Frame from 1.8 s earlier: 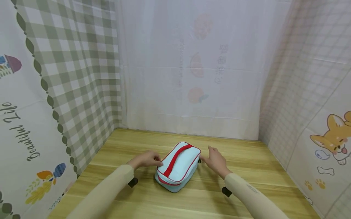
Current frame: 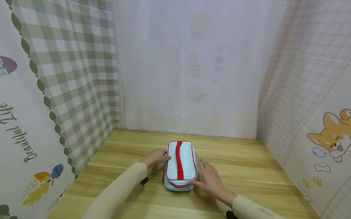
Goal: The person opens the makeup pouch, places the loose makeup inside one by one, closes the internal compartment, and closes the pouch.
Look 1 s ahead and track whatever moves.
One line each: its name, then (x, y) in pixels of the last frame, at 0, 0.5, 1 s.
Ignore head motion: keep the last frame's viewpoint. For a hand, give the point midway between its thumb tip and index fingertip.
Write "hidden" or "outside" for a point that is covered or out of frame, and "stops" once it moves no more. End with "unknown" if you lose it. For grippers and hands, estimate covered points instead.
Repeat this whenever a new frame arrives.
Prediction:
left hand: (173, 158) (173, 160) (169, 145)
right hand: (196, 172) (210, 164) (202, 168)

